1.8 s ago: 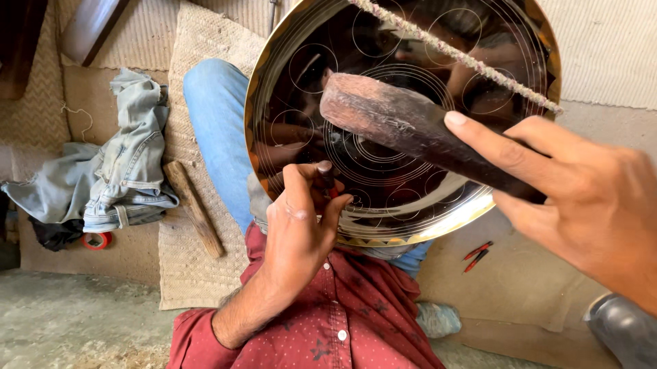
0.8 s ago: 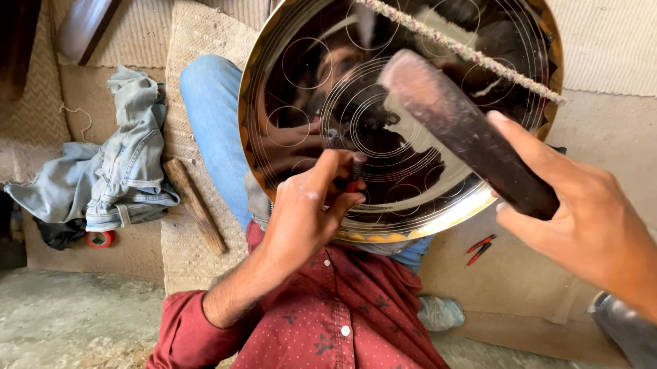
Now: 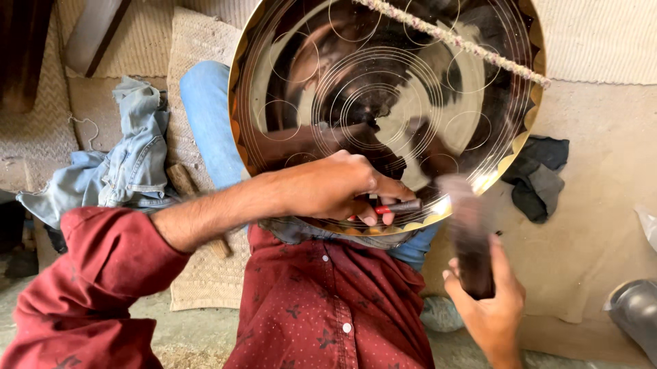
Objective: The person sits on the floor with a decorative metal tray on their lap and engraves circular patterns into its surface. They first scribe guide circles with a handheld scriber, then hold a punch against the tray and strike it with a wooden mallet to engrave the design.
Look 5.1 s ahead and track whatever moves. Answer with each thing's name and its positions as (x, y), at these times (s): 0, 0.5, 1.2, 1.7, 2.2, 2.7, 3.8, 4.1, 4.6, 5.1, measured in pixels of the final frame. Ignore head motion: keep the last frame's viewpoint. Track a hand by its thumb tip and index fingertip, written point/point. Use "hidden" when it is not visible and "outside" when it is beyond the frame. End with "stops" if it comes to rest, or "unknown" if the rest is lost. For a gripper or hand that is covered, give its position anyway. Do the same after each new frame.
dark wooden mallet: (471, 238) (478, 282) (546, 329) (455, 293) (458, 277) (477, 292) (505, 284) (500, 277) (517, 215) (549, 188)
metal punch with red band: (392, 208) (399, 200) (394, 218) (384, 237) (396, 228) (392, 231) hidden hidden (361, 165) (353, 165)
left hand: (375, 222)/(417, 200) (385, 215)/(427, 193) (379, 233)/(431, 217) (363, 242)/(418, 252) (375, 240)/(431, 237) (373, 241)/(432, 244) outside/(340, 355) outside/(360, 353) (365, 185)/(367, 144) (364, 183)/(349, 140)
right hand: (448, 270)/(490, 233) (424, 247)/(470, 239) (464, 287)/(517, 293) (425, 277)/(461, 280) (430, 273)/(458, 273) (442, 279)/(510, 289) (441, 245)/(513, 247) (438, 237)/(514, 242) (450, 233)/(485, 218) (482, 227)/(523, 213)

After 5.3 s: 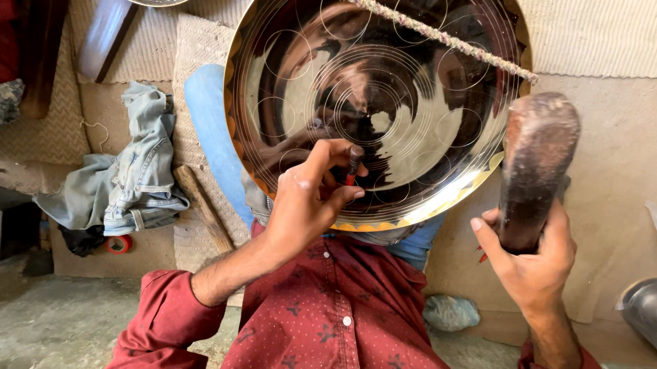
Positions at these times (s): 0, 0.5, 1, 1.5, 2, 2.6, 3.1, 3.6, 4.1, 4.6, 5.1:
dark wooden mallet: (532, 176) (507, 138) (478, 136) (457, 208) (454, 230) (482, 155) (482, 225) (512, 278) (483, 257) (464, 251) (483, 225)
metal punch with red band: (352, 170) (352, 170) (366, 172) (387, 197) (388, 191) (369, 173) (398, 205) (394, 227) (398, 217) (399, 217) (383, 169)
left hand: (358, 191)/(350, 148) (359, 188)/(348, 145) (364, 194)/(365, 146) (375, 204)/(406, 177) (377, 193)/(414, 178) (371, 189)/(371, 148) (378, 209)/(428, 190) (373, 232)/(428, 225) (380, 220)/(440, 218) (378, 226)/(433, 214) (377, 181)/(396, 149)
right hand: (480, 223)/(524, 188) (493, 213)/(567, 147) (502, 205)/(494, 128) (476, 251)/(504, 197) (441, 267)/(478, 232) (489, 216)/(514, 155) (465, 262)/(507, 225) (444, 271)/(493, 265) (443, 273)/(506, 260) (448, 265)/(495, 252) (454, 258)/(503, 225)

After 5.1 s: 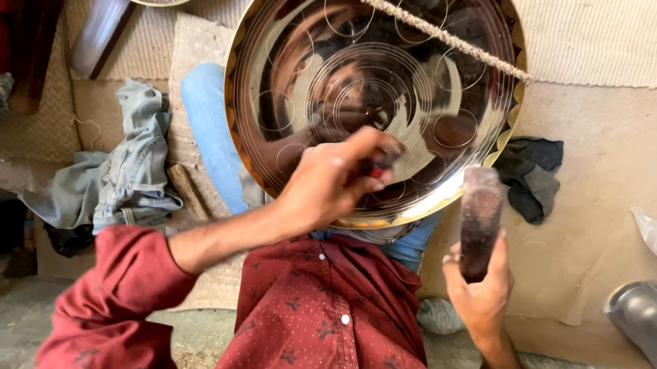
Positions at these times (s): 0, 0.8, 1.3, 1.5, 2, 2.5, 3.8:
dark wooden mallet: (478, 224) (448, 145) (507, 153) (480, 185) (413, 195) (426, 228) (477, 195)
metal punch with red band: (382, 166) (361, 165) (322, 147) (333, 161) (343, 169) (360, 181) (356, 172)
left hand: (375, 179)/(395, 146) (365, 185)/(355, 144) (331, 171)/(323, 128) (335, 182)/(336, 131) (338, 183)/(359, 140) (341, 200)/(380, 163) (341, 189)/(374, 150)
right hand: (450, 258)/(498, 224) (503, 199)/(486, 116) (485, 246)/(539, 142) (458, 258)/(499, 167) (432, 259)/(459, 194) (420, 276)/(453, 225) (438, 253)/(485, 197)

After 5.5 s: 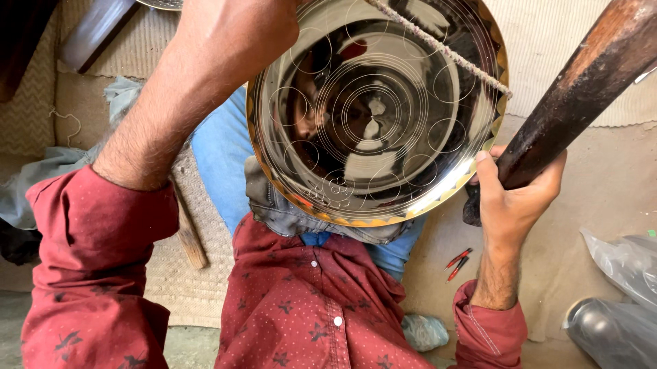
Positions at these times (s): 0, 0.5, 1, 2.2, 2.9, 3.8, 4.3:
dark wooden mallet: (565, 108) (508, 172) (544, 185) (534, 218) (453, 218) (427, 163) (418, 159)
metal punch with red band: hidden hidden hidden (385, 182) (390, 195) (350, 166) (336, 170)
right hand: (483, 156)/(526, 139) (436, 198)/(461, 188) (458, 200)/(488, 195) (451, 241)/(496, 224) (443, 243)/(481, 220) (471, 208)/(462, 146) (489, 199)/(448, 128)

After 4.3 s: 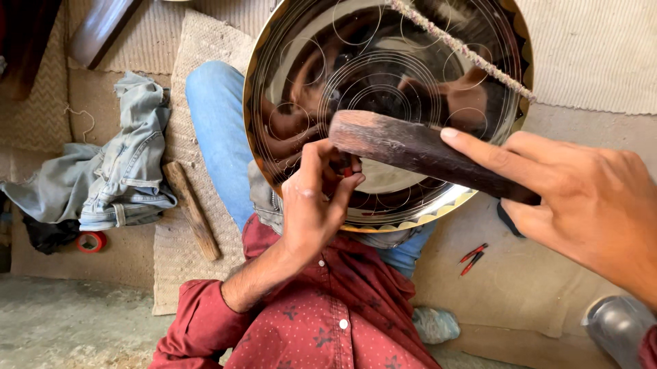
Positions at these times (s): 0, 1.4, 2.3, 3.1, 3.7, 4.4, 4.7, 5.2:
dark wooden mallet: (433, 156) (486, 201) (487, 249) (512, 219) (448, 120) (443, 99) (448, 148) (472, 196)
metal punch with red band: (346, 167) (404, 191) (411, 193) (407, 189) (349, 157) (343, 157) (371, 162) (408, 189)
left hand: (357, 174)/(339, 145) (383, 198)/(431, 176) (393, 202)/(448, 188) (379, 183)/(429, 180) (355, 168)/(344, 140) (360, 166)/(338, 146) (371, 171)/(371, 151) (386, 196)/(430, 178)
right hand: (510, 200)/(467, 123) (471, 246)/(504, 201) (437, 251)/(495, 246) (451, 241)/(501, 217) (510, 190)/(480, 117) (506, 171)/(487, 77) (509, 198)/(488, 127) (465, 237)/(507, 197)

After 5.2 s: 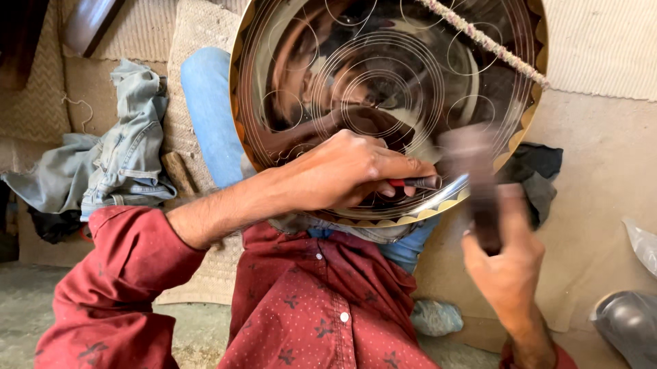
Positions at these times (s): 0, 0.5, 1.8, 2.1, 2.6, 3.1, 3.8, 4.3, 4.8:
dark wooden mallet: (478, 190) (478, 176) (498, 232) (447, 249) (448, 250) (497, 246) (593, 136) (485, 191) (538, 257)
metal punch with red band: (410, 182) (365, 154) (410, 202) (405, 218) (406, 221) (410, 205) (367, 151) (391, 170) (400, 196)
left hand: (386, 189)/(432, 170) (371, 168)/(362, 133) (394, 207)/(443, 198) (386, 217)/(437, 224) (383, 222)/(435, 237) (385, 211)/(441, 207) (371, 167)/(369, 132) (377, 171)/(413, 157) (377, 199)/(433, 193)
right hand: (470, 232)/(515, 190) (480, 213)/(517, 171) (460, 257)/(502, 231) (435, 261)/(488, 255) (443, 259)/(498, 263) (444, 251)/(496, 247) (504, 200)/(573, 153) (481, 228)/(519, 195) (456, 253)/(540, 256)

